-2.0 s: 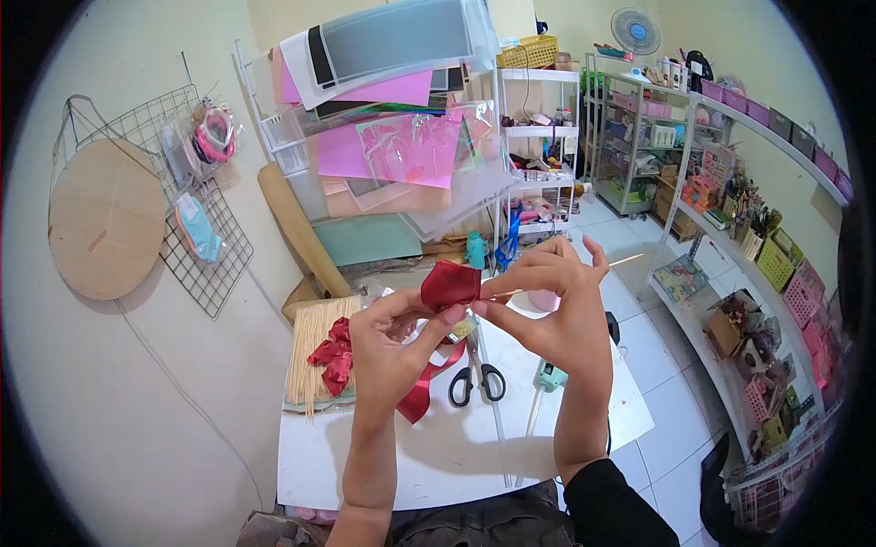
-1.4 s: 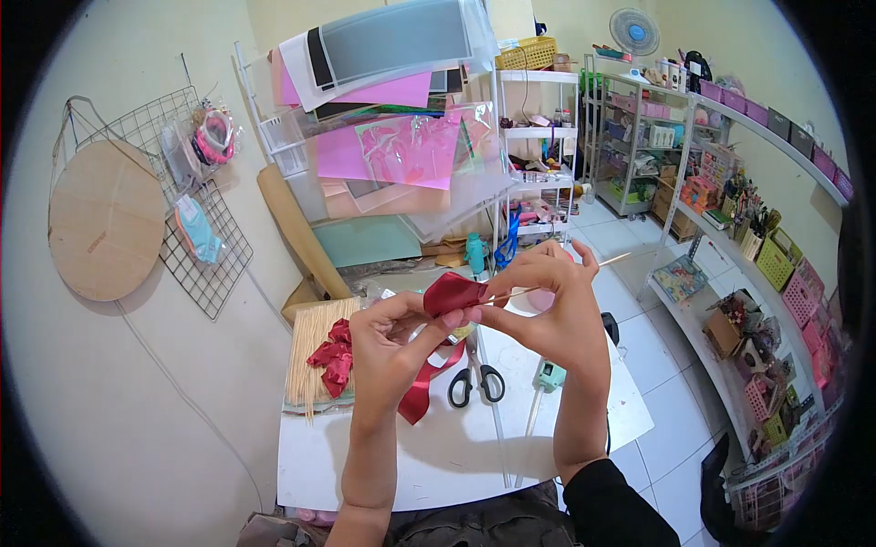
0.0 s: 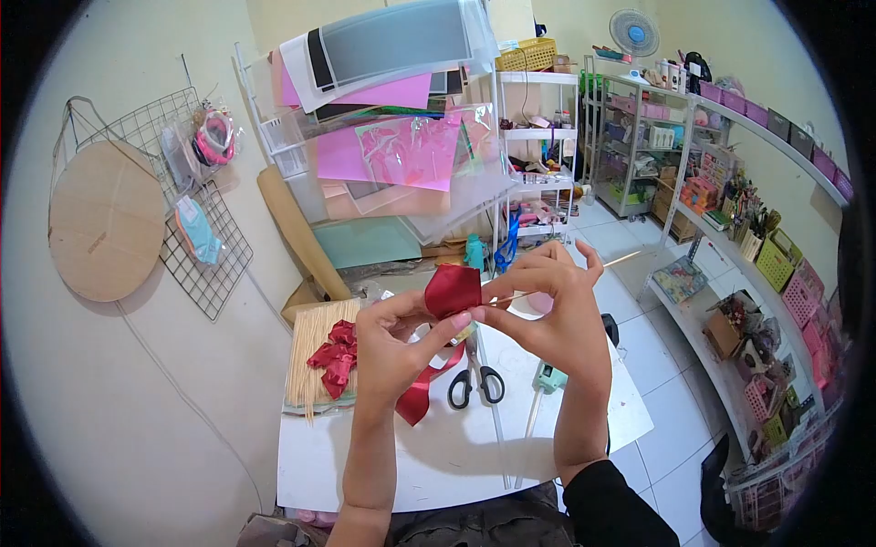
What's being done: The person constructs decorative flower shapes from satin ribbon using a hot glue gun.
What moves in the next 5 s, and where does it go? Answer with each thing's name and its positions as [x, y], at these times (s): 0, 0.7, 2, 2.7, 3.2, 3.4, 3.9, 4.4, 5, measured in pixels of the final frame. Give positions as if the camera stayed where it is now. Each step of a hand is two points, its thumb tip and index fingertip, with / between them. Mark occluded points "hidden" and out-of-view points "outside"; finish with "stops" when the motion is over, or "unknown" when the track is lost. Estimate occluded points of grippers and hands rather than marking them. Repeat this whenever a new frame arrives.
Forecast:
wooden skewer with red ribbon bud: [456, 293] [456, 294] [457, 290] [451, 297] [371, 349] [417, 424] [436, 427] stops
left hand: [465, 318]/[458, 295] [461, 318]/[457, 299] [457, 311]/[458, 297] [458, 320]/[455, 305] [371, 366]/[381, 355] [417, 440]/[408, 430] [440, 452]/[421, 413] [435, 453]/[418, 418] [435, 449]/[423, 420]
right hand: [477, 317]/[493, 302] [473, 316]/[486, 299] [475, 312]/[487, 292] [473, 323]/[484, 303] [512, 383]/[485, 363] [533, 445]/[519, 433] [523, 454]/[514, 449] [521, 455]/[504, 449] [518, 462]/[496, 446]

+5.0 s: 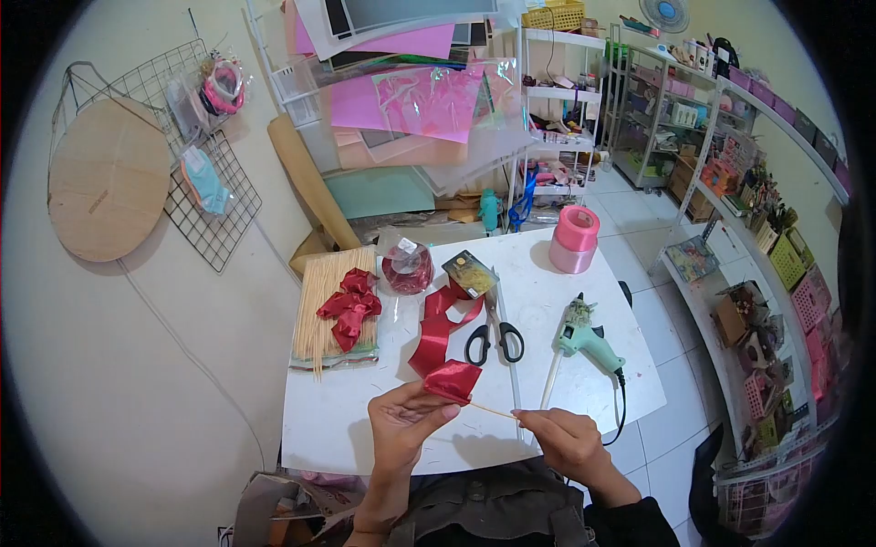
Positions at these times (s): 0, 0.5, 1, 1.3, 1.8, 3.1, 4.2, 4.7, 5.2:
wooden skewer with red ribbon bud: [454, 383] [453, 389] [455, 399] [459, 404] [462, 412] [440, 415] [448, 417] [465, 415] [462, 393]
left hand: [456, 410]/[444, 378] [460, 408]/[453, 384] [458, 419]/[452, 396] [459, 425]/[453, 396] [457, 428]/[449, 400] [457, 426]/[417, 404] [456, 431]/[430, 398] [480, 428]/[456, 394] [486, 403]/[449, 383]
right hand: [538, 428]/[520, 410] [537, 433]/[515, 415] [509, 433]/[495, 439] [504, 440]/[495, 450] [498, 450]/[503, 461] [509, 444]/[499, 431] [498, 450]/[484, 457] [515, 448]/[504, 458] [517, 434]/[507, 418]

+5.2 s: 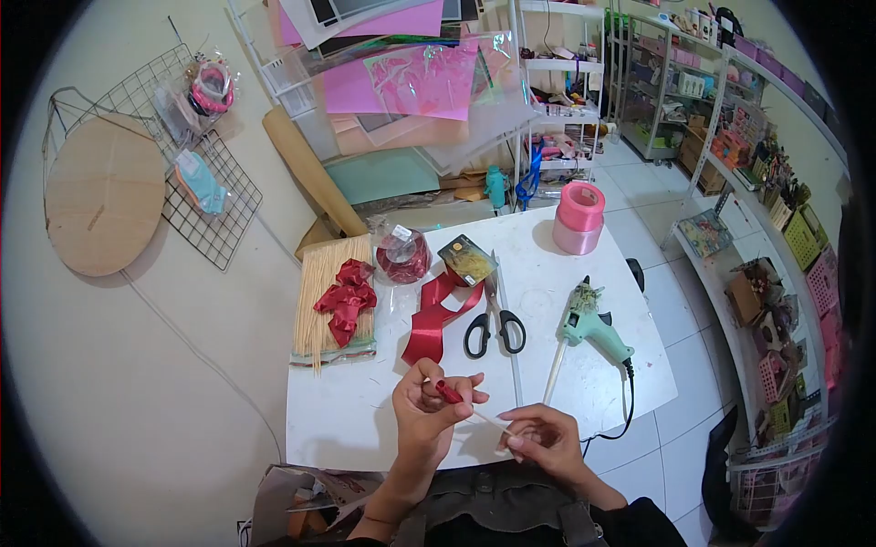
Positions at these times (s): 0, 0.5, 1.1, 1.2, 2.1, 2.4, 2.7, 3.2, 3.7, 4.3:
wooden skewer with red ribbon bud: [450, 394] [577, 458] [565, 458] [565, 462] [566, 474] [572, 465] [568, 466] [562, 472] [515, 398] [508, 357]
left hand: [472, 407]/[435, 385] [570, 459]/[532, 431] [567, 452]/[546, 431] [565, 456]/[545, 436] [564, 468]/[548, 451] [567, 465]/[547, 440] [565, 465]/[546, 439] [561, 468]/[541, 442] [529, 429]/[481, 367] [504, 409]/[466, 354]
right hand: [511, 435]/[501, 418] [531, 446]/[552, 424] [522, 447]/[536, 413] [523, 450]/[538, 414] [531, 441]/[551, 415] [531, 442]/[550, 415] [529, 443]/[549, 416] [531, 442]/[553, 416] [544, 414]/[543, 396] [540, 409]/[532, 392]

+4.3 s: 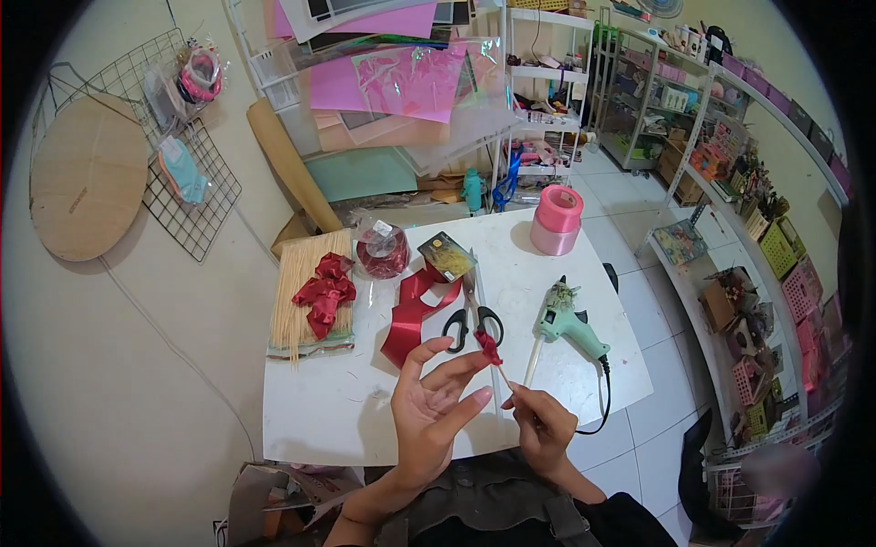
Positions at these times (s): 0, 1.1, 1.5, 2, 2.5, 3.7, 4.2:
wooden skewer with red ribbon bud: [489, 349] [489, 359] [479, 402] [296, 446] [311, 405] [442, 346] [424, 326]
red satin ribbon petal: hidden hidden hidden hidden [313, 294] [511, 357] [483, 326]
left hand: [488, 397]/[450, 343] [482, 395]/[468, 368] [484, 408]/[465, 406] [314, 430]/[291, 439] [317, 396]/[297, 400] [486, 369]/[475, 362] [458, 334]/[454, 312]
right hand: [521, 401]/[513, 383] [521, 413]/[500, 407] [502, 417]/[487, 409] [439, 363]/[416, 350] [327, 314]/[318, 309] [527, 365]/[528, 327] [571, 344]/[588, 313]

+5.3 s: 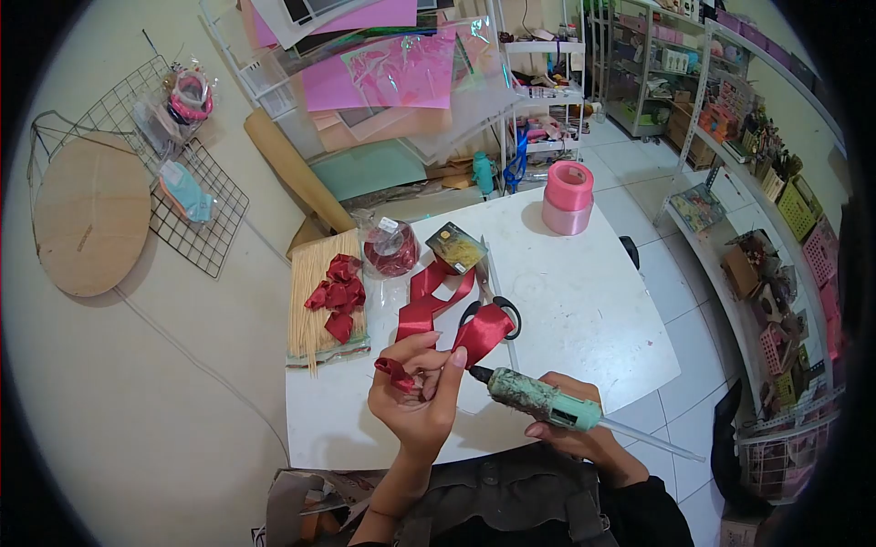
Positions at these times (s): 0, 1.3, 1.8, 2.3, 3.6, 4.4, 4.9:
wooden skewer with red ribbon bud: [394, 372] [379, 372] [375, 370] [380, 367] [455, 384] [465, 405] [487, 432]
red satin ribbon petal: [482, 334] [482, 339] [486, 344] [490, 346] [544, 394] [624, 370] [557, 434]
mint green hot glue gun: [545, 399] [553, 396] [570, 388] [580, 382] [599, 336] stops
left hand: [458, 353]/[429, 335] [456, 359]/[423, 340] [453, 360]/[414, 332] [459, 361]/[418, 331] [514, 397]/[494, 366] [475, 404]/[494, 367] [482, 412]/[499, 389]
right hand: [513, 436]/[530, 409] [519, 434]/[535, 405] [537, 421]/[553, 403] [547, 415]/[560, 389] [561, 390]/[545, 357] [645, 364]/[648, 362] [579, 428]/[586, 434]

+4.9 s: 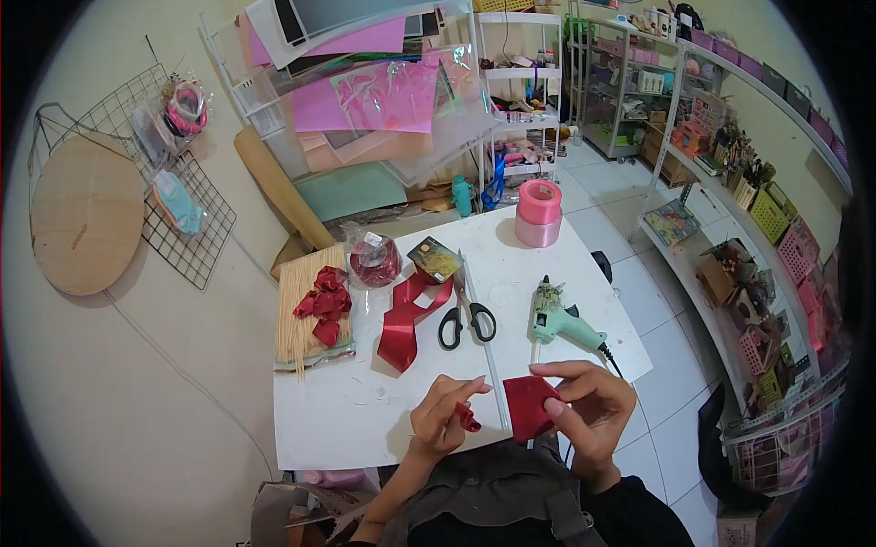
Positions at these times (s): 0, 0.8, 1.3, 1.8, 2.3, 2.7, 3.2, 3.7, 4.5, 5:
wooden skewer with red ribbon bud: [467, 417] [456, 434] [467, 423] [491, 417] [498, 426] [497, 431] [502, 437] [504, 439] [503, 449] [506, 450]
red satin ribbon petal: [530, 406] [481, 417] [487, 412] [492, 407] [495, 414] [499, 427] [504, 434] [501, 442] [500, 456] [503, 456]
left hand: [462, 400]/[476, 375] [465, 405]/[470, 396] [468, 404]/[471, 396] [470, 397]/[474, 394] [473, 400]/[476, 400] [472, 407]/[476, 408] [474, 413]/[478, 412] [478, 412]/[490, 401] [479, 420]/[495, 408] [479, 433]/[492, 419]
right hand: [550, 400]/[557, 405] [499, 423]/[508, 421] [503, 411]/[510, 407] [510, 405]/[511, 400] [527, 411]/[513, 407] [527, 438]/[517, 405] [505, 450]/[531, 399] [501, 442]/[535, 393] [493, 466]/[538, 408] [498, 458]/[539, 403]

